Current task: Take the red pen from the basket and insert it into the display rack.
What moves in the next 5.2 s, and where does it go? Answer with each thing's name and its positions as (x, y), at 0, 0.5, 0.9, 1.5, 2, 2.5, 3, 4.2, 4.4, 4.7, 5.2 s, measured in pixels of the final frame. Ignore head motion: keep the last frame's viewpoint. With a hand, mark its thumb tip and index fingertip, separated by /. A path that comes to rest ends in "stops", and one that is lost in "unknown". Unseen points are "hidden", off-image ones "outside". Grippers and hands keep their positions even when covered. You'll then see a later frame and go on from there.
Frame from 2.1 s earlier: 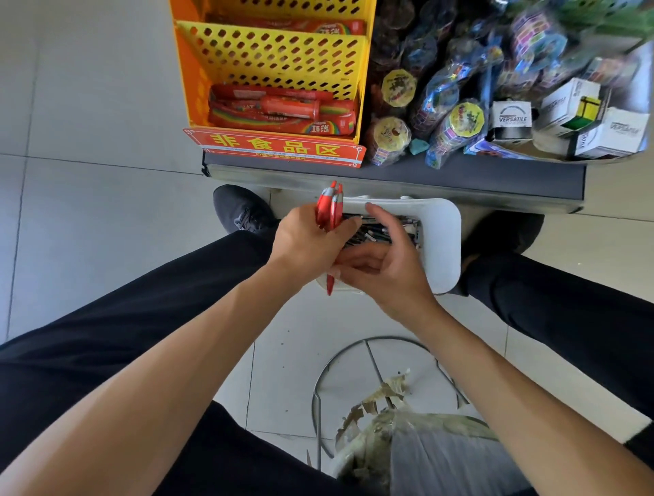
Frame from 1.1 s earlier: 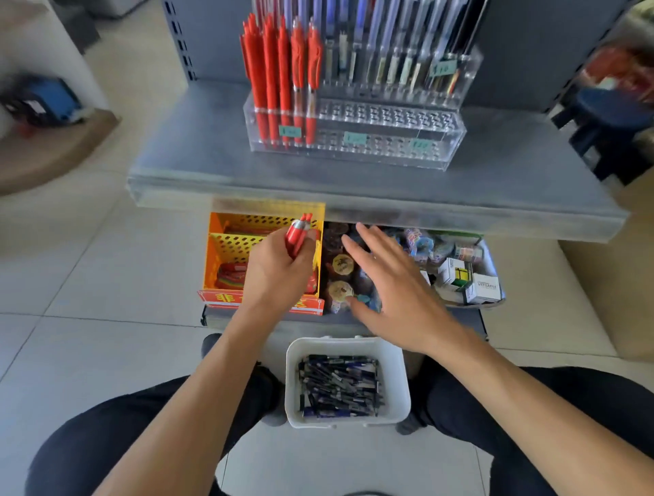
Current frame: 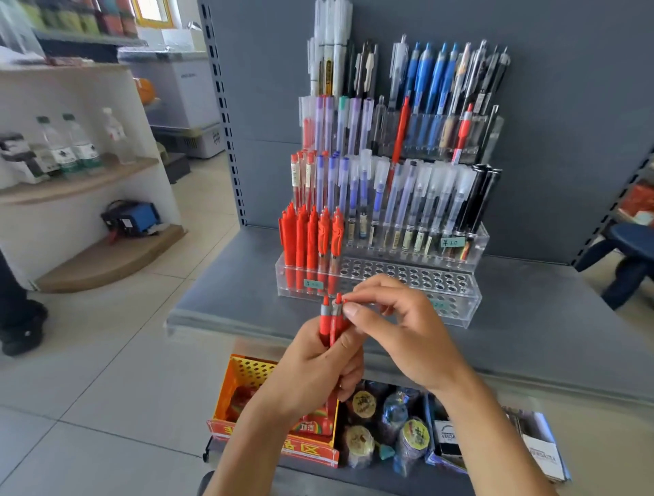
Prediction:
red pen with grey collar: (340, 329) (374, 290) (385, 269) (374, 219) (353, 232) (347, 241) (349, 234) stops
red pen with grey collar: (335, 329) (343, 336) (358, 337) (342, 336) (340, 343) (337, 341) (335, 325) (353, 264) (371, 245) (396, 218) (360, 233)
red pen with grey collar: (325, 329) (333, 334) (349, 333) (334, 336) (331, 341) (329, 338) (326, 323) (327, 305) (328, 303) (328, 301) (322, 300)
left hand: (363, 322)/(346, 361) (370, 320)/(380, 345) (379, 317)/(382, 334) (365, 305)/(369, 321) (362, 306)/(366, 320) (359, 305)/(365, 318) (360, 296)/(357, 321) (360, 287)/(366, 316) (360, 287)/(365, 317) (357, 289)/(362, 317) (351, 289)/(354, 311)
right hand: (347, 307)/(335, 305) (406, 252)/(388, 248) (404, 257)/(404, 235) (386, 210)/(401, 189) (356, 220)/(365, 200) (347, 230)/(352, 212) (337, 283)/(341, 281) (358, 257)/(360, 240) (388, 224)/(394, 209) (407, 210)/(419, 195) (368, 221)/(377, 207)

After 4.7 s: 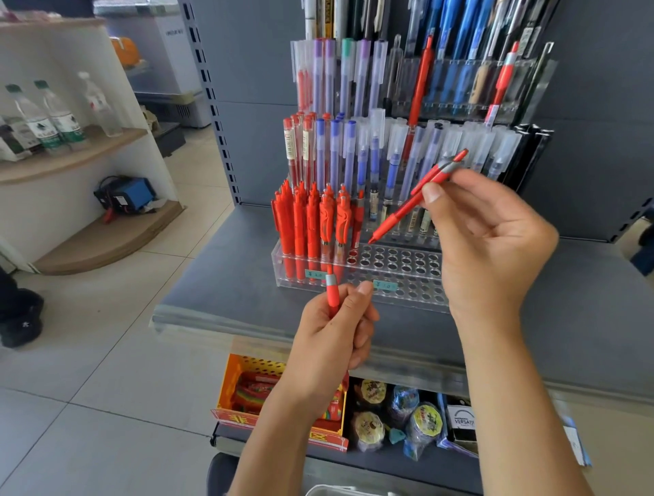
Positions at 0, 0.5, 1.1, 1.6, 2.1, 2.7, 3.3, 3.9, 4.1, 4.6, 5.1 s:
red pen with grey collar: (417, 197) (371, 216) (355, 229) (357, 220) (357, 220) (357, 220) (357, 220) hidden hidden hidden hidden
red pen with grey collar: (333, 302) (326, 300) (327, 304) (343, 265) (388, 241) (392, 225) (376, 213) (358, 230) (352, 242) stops
left hand: (369, 287)/(374, 320) (361, 287)/(364, 312) (329, 297)/(330, 298) (353, 276)/(360, 261) (372, 278)/(372, 266) (370, 284)/(327, 250) (345, 282)/(305, 253) (329, 280)/(288, 252) (328, 280)/(287, 252) (309, 277)/(285, 236) (302, 407)/(276, 334)
right hand: (432, 188)/(450, 167) (381, 201)/(392, 183) (355, 225)/(359, 205) (341, 260)/(346, 253) (394, 235)/(394, 210) (413, 215)/(415, 196) (389, 205)/(396, 189) (362, 218)/(369, 202) (352, 227)/(360, 203) (362, 234)/(369, 204) (358, 354)/(379, 277)

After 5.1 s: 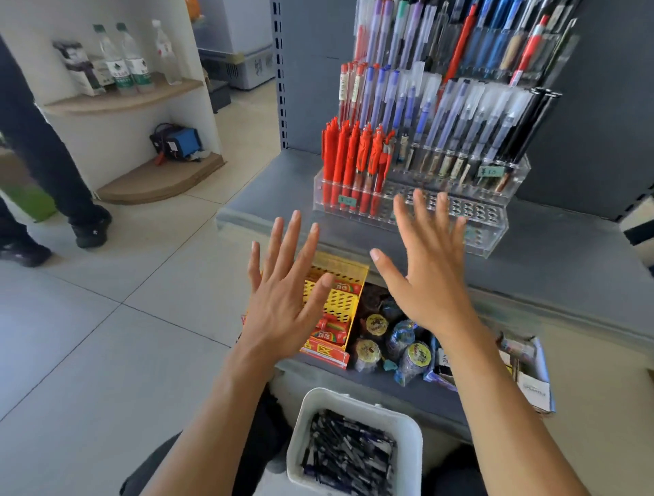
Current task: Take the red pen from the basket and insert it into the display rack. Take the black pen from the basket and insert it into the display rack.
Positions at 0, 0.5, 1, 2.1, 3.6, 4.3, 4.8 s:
black pen: hidden hidden hidden (341, 441) (305, 437) hidden hidden
left hand: (329, 269)/(316, 222) (342, 358)/(350, 315) (309, 377)/(327, 382) (275, 394)/(309, 402) (306, 422)/(327, 408) (315, 400)/(327, 399) (313, 401)/(329, 408)
right hand: (374, 244)/(399, 192) (378, 368)/(393, 315) (371, 454)/(382, 407) (350, 462)/(353, 471) (330, 461)/(330, 450) (350, 446)/(344, 452) (378, 471)/(371, 474)

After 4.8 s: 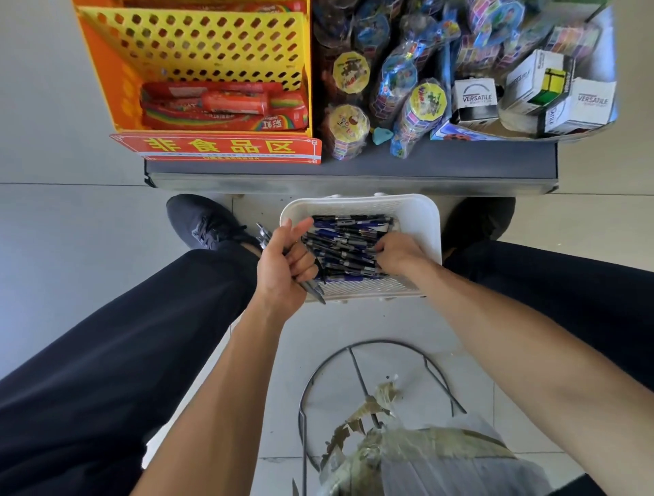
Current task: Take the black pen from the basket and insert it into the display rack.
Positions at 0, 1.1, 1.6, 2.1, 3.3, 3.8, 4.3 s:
black pen: hidden hidden hidden (356, 247) (302, 255) hidden hidden
left hand: (290, 223)/(314, 224) (297, 232)/(308, 232) (302, 222)/(323, 226) (303, 226)/(315, 229) (317, 232)/(308, 245) (312, 232)/(309, 242) (311, 237)/(297, 250)
right hand: (385, 257)/(379, 260) (370, 230)/(367, 216) (374, 264)/(372, 264) (358, 259)/(359, 261) (311, 272)/(305, 274) (378, 235)/(372, 225) (369, 249)/(367, 250)

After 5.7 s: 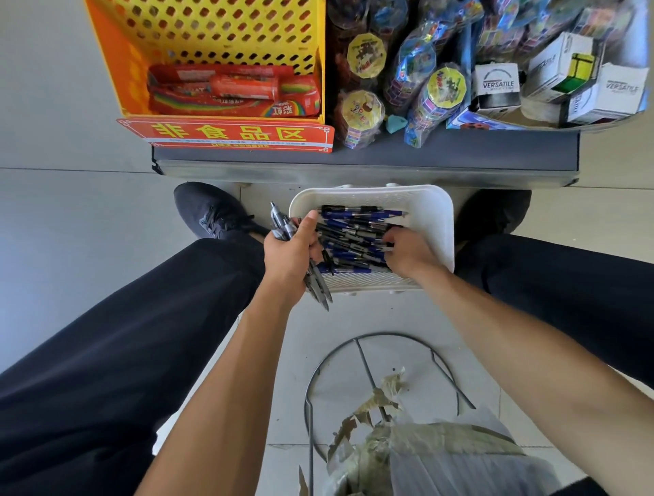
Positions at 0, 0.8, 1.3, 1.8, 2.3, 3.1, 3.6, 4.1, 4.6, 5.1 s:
black pen: hidden (358, 232) (386, 236) (337, 241) (333, 176) hidden hidden hidden hidden hidden
black pen: hidden hidden hidden hidden hidden (344, 244) (339, 239) (312, 243) hidden hidden
left hand: (315, 216)/(307, 233) (315, 218)/(305, 233) (318, 212)/(307, 228) (325, 209)/(345, 220) (299, 198)/(321, 208) (300, 210)/(294, 224) (304, 214)/(299, 227) (332, 212)/(316, 223) (312, 217)/(305, 227) (311, 219)/(302, 229)
right hand: (389, 252)/(383, 243) (370, 237)/(376, 231) (394, 212)/(390, 205) (332, 202)/(327, 193) (370, 201)/(385, 196) (369, 253)/(365, 246) (363, 262)/(361, 256) (336, 280)/(334, 269) (365, 239)/(364, 232) (352, 242)/(351, 242)

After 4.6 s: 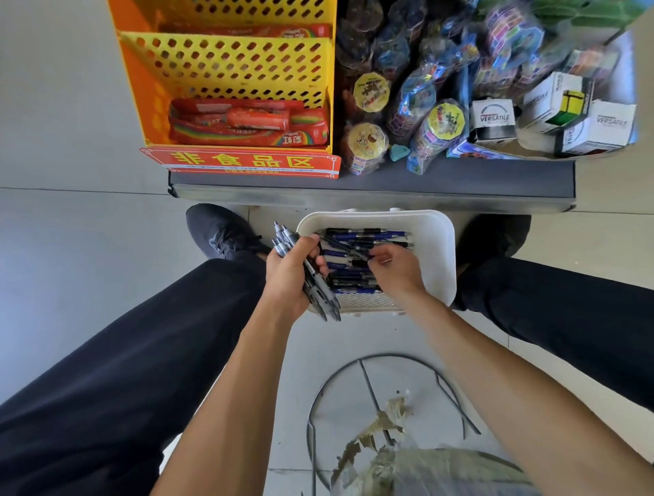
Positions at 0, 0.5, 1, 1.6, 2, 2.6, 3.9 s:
black pen: (347, 248) (338, 248) (320, 267) hidden hidden hidden hidden
black pen: hidden hidden hidden (359, 284) (355, 283) (342, 261) hidden
left hand: (318, 240)/(312, 250) (318, 242)/(308, 251) (334, 237)/(325, 244) (318, 249)/(313, 255) (321, 252)/(317, 256) (346, 241)/(329, 253) (318, 260)/(310, 255)
right hand: (369, 261)/(368, 254) (356, 263)/(355, 263) (342, 302)/(339, 293) (387, 288)/(380, 290) (377, 292)/(375, 288) (352, 290)/(347, 283) (374, 285)/(375, 290)

